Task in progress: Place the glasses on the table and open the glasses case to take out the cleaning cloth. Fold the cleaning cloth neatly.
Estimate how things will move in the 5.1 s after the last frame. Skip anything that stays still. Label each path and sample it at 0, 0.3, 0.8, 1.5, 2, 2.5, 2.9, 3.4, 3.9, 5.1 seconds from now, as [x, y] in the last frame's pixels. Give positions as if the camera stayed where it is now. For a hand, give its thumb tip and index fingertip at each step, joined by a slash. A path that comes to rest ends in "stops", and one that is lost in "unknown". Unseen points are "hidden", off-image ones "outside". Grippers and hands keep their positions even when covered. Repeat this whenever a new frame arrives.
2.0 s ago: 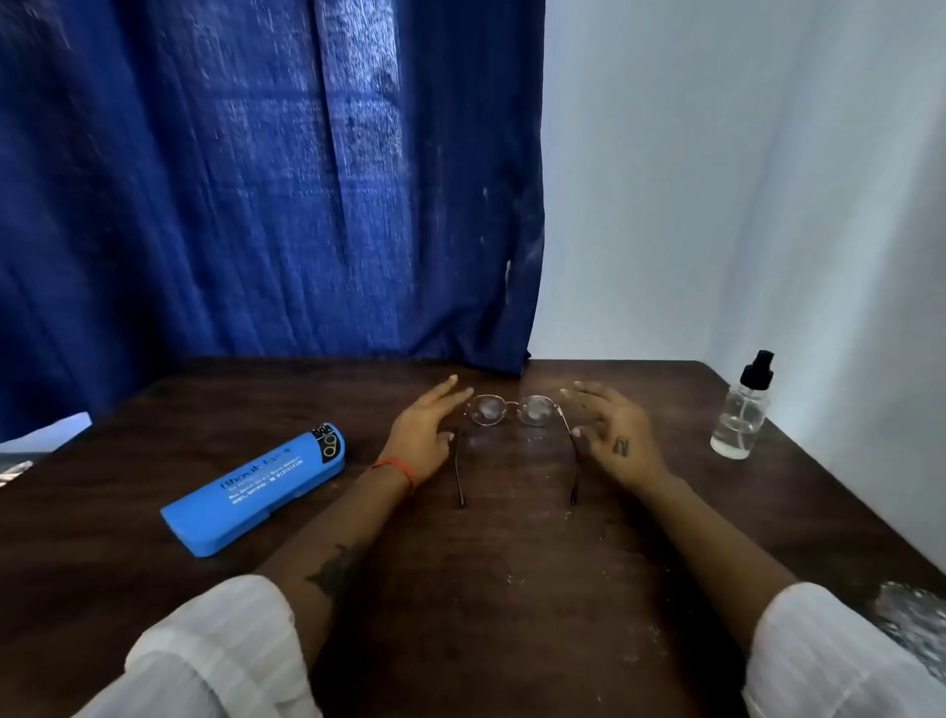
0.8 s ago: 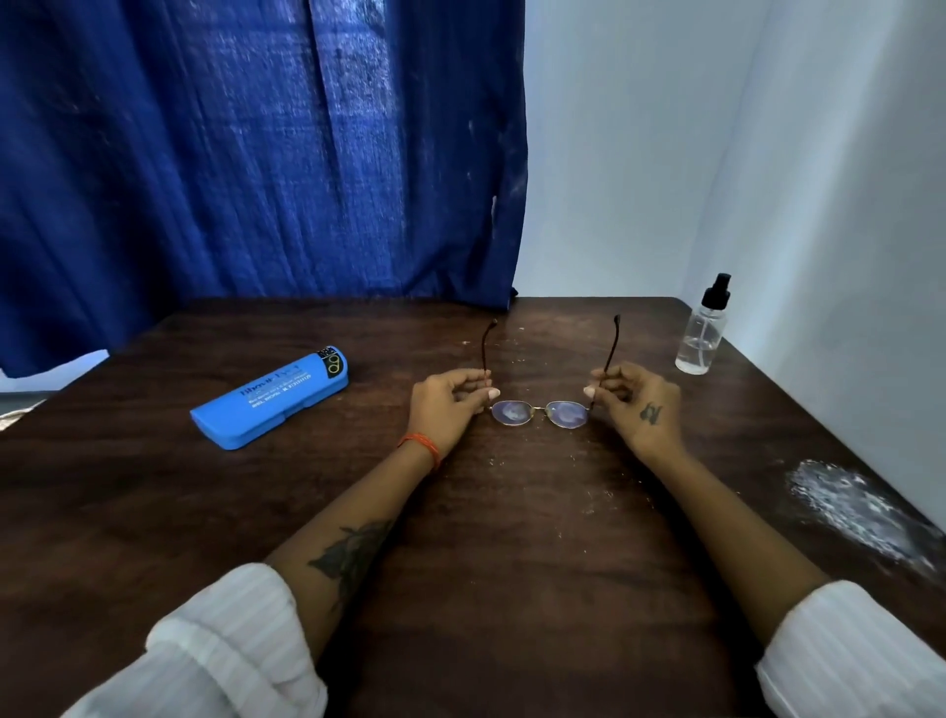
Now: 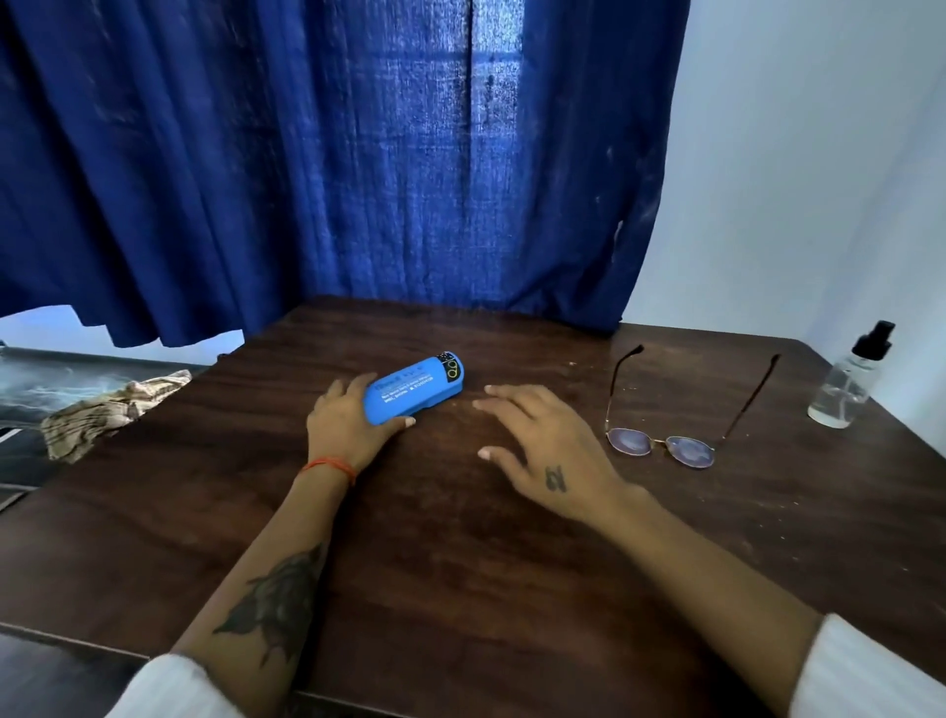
blue glasses case: [405, 391] [430, 407] [458, 428] [462, 422] [455, 420] [452, 424] [473, 440] stops
yellow cleaning cloth: hidden hidden hidden [451, 432] [433, 431] [456, 413] [553, 473] [554, 476] [552, 474] [558, 537]
left hand: [413, 418]/[369, 370] [431, 441]/[406, 384] [446, 464]/[438, 401] [449, 468]/[420, 360] [445, 465]/[417, 360] [441, 456]/[416, 366] [452, 436]/[429, 372] [534, 480]/[533, 474] [515, 448]/[528, 456] [523, 465]/[523, 471]
right hand: [484, 450]/[480, 400] [440, 439]/[432, 383] [473, 451]/[465, 414] [457, 385]/[452, 373] [466, 421]/[452, 418] [492, 393]/[488, 394] [548, 438]/[538, 439] [559, 438]/[547, 461] [573, 461]/[562, 466] [622, 481]/[606, 463]

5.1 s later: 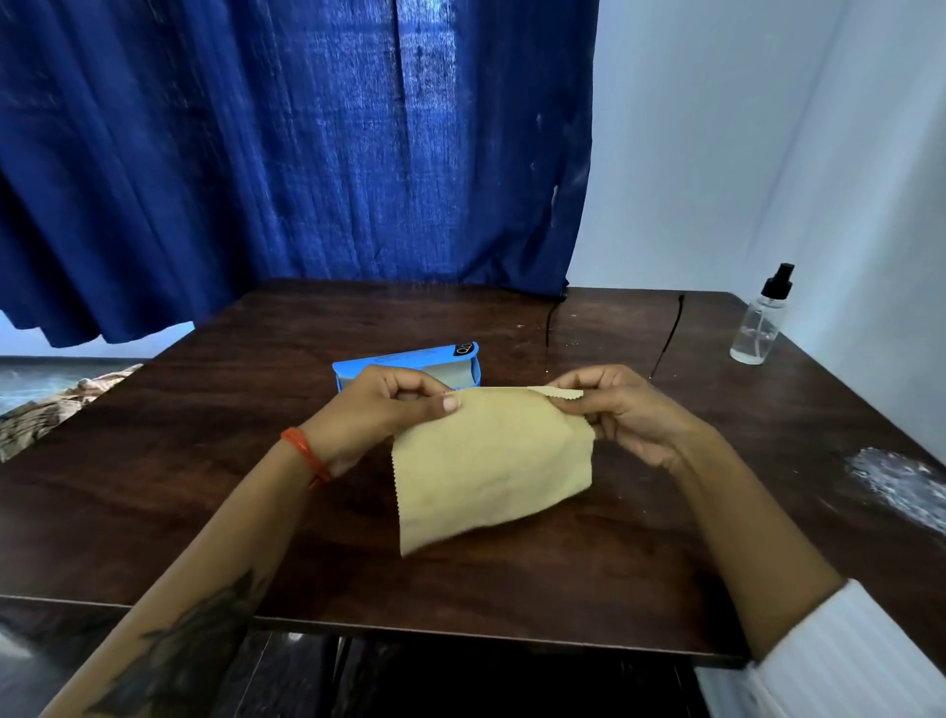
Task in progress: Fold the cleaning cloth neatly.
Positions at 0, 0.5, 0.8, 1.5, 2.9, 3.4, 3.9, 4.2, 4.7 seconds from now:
yellow cleaning cloth: [491, 462] [492, 471] [506, 489] [530, 394] [496, 452] [503, 458] [495, 455] [507, 454] [511, 459]
left hand: [459, 404]/[460, 410] [457, 441]/[462, 426] [481, 470]/[479, 469] [465, 383]/[471, 378] [514, 524]/[494, 474] [476, 452]/[475, 452] [482, 479]/[477, 459] [485, 443]/[483, 436] [517, 415]/[521, 378]
right hand: [549, 412]/[535, 398] [560, 421]/[550, 404] [608, 438]/[565, 439] [569, 390]/[560, 375] [526, 492]/[512, 476] [508, 439]/[500, 434] [511, 472]/[501, 462] [514, 439]/[508, 432] [549, 439]/[535, 421]

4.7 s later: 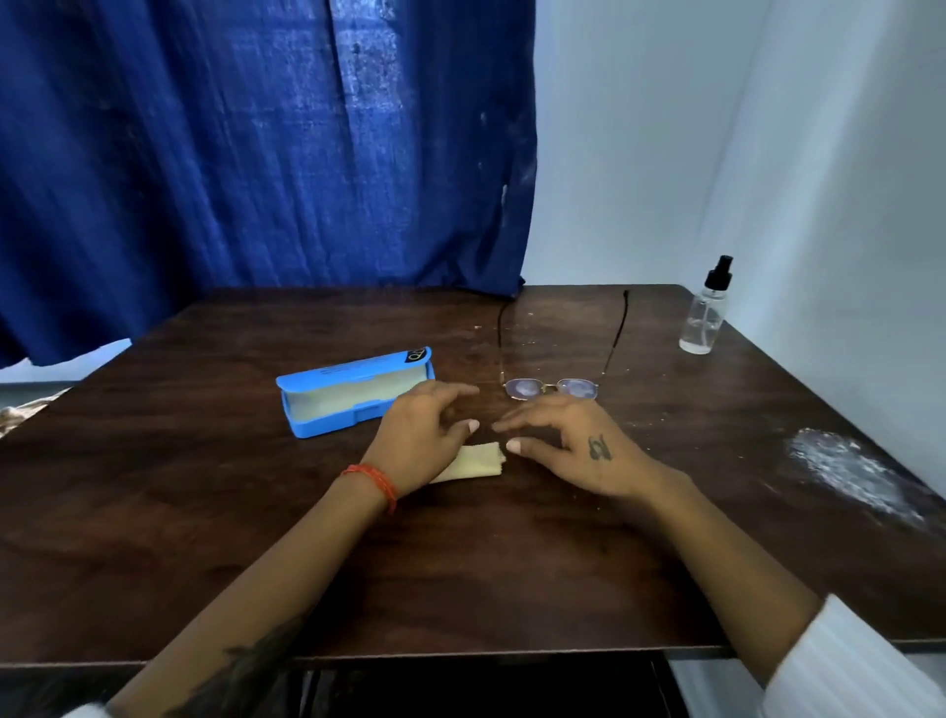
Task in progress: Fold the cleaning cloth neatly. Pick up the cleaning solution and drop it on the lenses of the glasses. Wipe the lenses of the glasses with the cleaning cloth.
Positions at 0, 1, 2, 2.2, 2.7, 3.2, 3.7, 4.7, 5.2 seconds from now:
wire-frame glasses: [550, 386] [557, 382] [552, 334] [558, 326] [567, 325] [563, 319] [559, 320] [538, 343] [536, 364]
yellow cleaning cloth: [471, 462] [471, 462] [471, 462] [471, 462] [471, 462] [471, 462] [471, 462] [472, 461] [520, 399]
clear spray bottle with black cap: [705, 308] [709, 302] [600, 361] [589, 371] [582, 378] [631, 373] [659, 333] [659, 353] [659, 353]
left hand: [475, 418]/[478, 381] [511, 380]/[512, 345] [514, 339]/[512, 327] [521, 335]/[517, 316] [524, 333]/[521, 316] [519, 328]/[516, 308] [516, 328]/[510, 306] [497, 348]/[495, 337] [493, 367]/[492, 353]
right hand: [507, 441]/[493, 424] [703, 301]/[735, 246] [563, 360]/[614, 281] [562, 381]/[585, 292] [566, 386]/[569, 316] [605, 369]/[625, 304] [629, 326]/[692, 273] [491, 449]/[476, 425] [532, 398]/[525, 386]

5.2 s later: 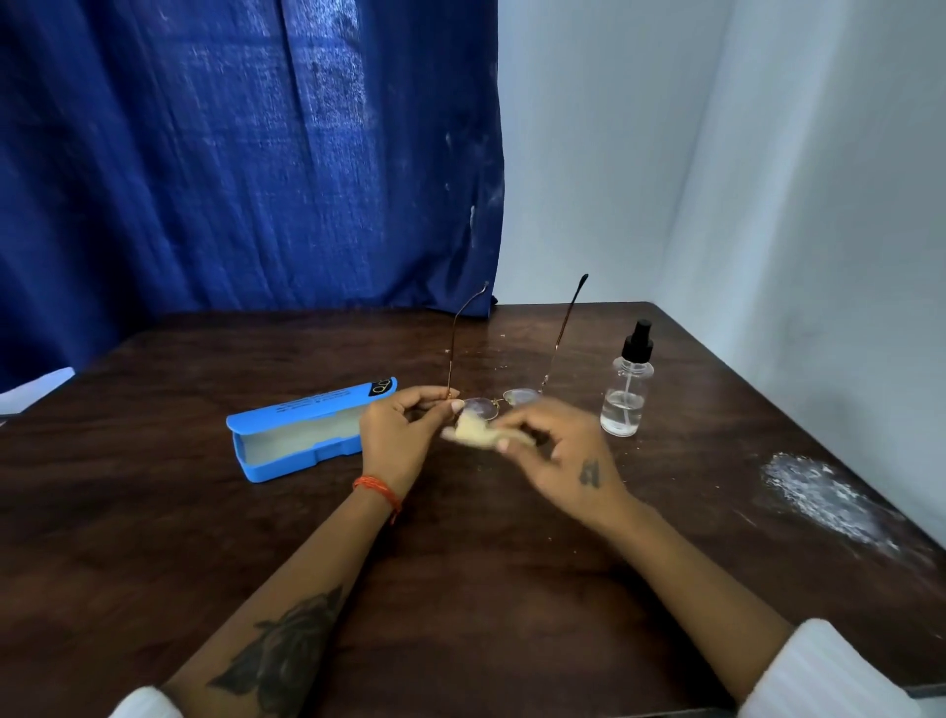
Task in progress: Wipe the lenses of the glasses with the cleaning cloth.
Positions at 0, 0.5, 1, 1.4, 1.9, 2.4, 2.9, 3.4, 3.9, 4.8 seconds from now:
yellow cleaning cloth: [486, 434] [481, 410] [483, 407] [490, 405] [493, 420] [493, 422] [489, 419] [485, 423] [520, 391] [475, 410]
right hand: [497, 436]/[489, 424] [472, 431]/[471, 408] [485, 420]/[476, 402] [484, 415]/[491, 398] [473, 422]/[486, 411] [475, 419]/[475, 399] [501, 424]/[472, 391] [489, 433]/[485, 398] [513, 390]/[515, 363] [478, 427]/[474, 399]

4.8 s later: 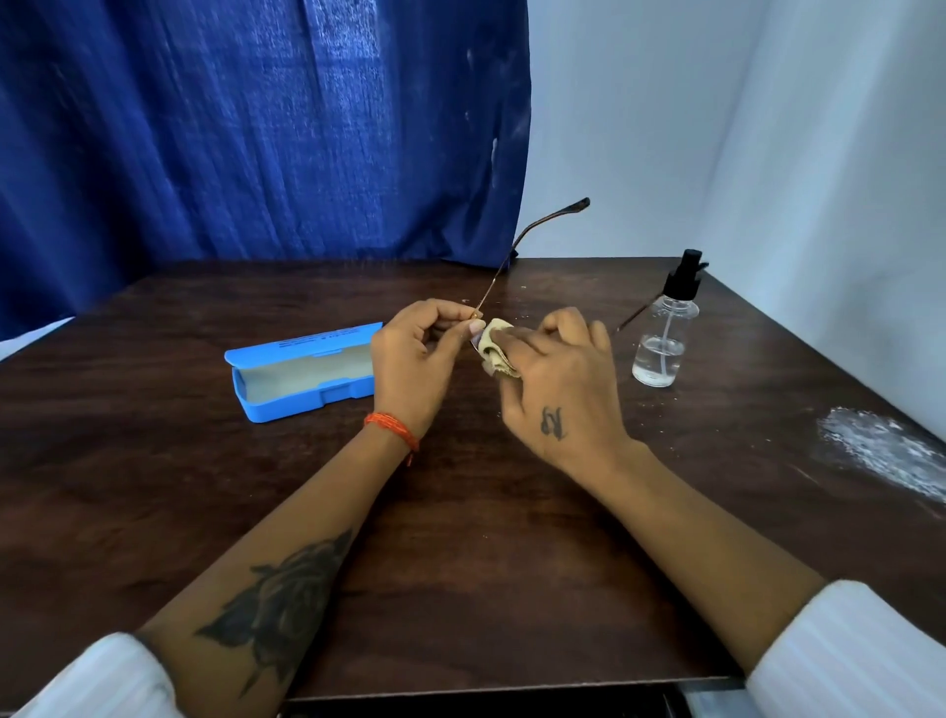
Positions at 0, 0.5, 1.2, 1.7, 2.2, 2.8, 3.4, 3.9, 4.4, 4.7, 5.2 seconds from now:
wire-frame glasses: [525, 345] [515, 343] [509, 343] [511, 338] [510, 337] [490, 338] [473, 332] stops
yellow cleaning cloth: [498, 349] [506, 358] [570, 303] [580, 323] [577, 320] [526, 350] [504, 346] [510, 350] [510, 345] [493, 363] [499, 352]
left hand: [474, 320]/[477, 306] [468, 315]/[469, 307] [449, 306]/[453, 295] [444, 301]/[463, 296] [507, 341]/[505, 325] [494, 332]/[494, 336] [482, 327]/[477, 327] [482, 322]/[478, 321] stops
right hand: [502, 366]/[497, 337] [519, 374]/[493, 344] [582, 308]/[582, 287] [586, 322]/[585, 301] [586, 321]/[585, 296] [544, 376]/[524, 344] [515, 377]/[497, 346] [520, 376]/[514, 357] [531, 379]/[500, 349] [520, 394]/[487, 371] [525, 383]/[490, 348]

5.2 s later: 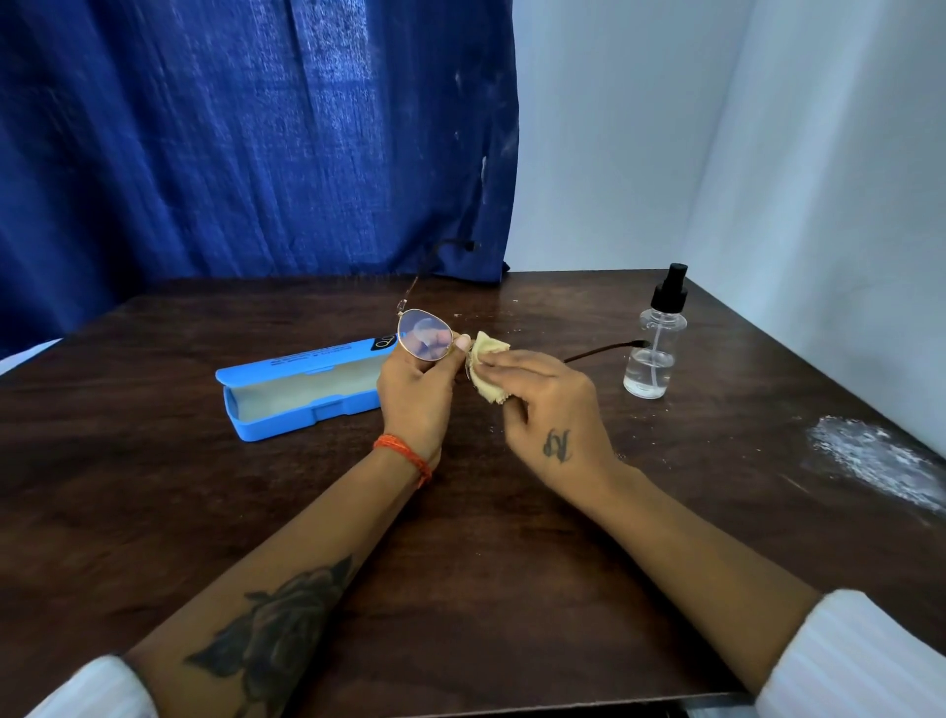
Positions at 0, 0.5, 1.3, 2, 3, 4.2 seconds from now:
wire-frame glasses: [461, 345] [464, 346] [457, 345] [456, 345] [487, 340] [485, 341]
yellow cleaning cloth: [489, 367] [498, 361] [486, 378] [488, 386] [553, 340] [503, 383]
left hand: [467, 339]/[461, 335] [470, 338]/[465, 334] [466, 338]/[460, 334] [464, 339]/[459, 335] [485, 341]/[490, 350] [486, 346]/[491, 358]
right hand: [516, 397]/[481, 363] [524, 394]/[494, 360] [516, 407]/[478, 385] [517, 413]/[480, 400] [553, 348]/[549, 335] [538, 411]/[514, 406]

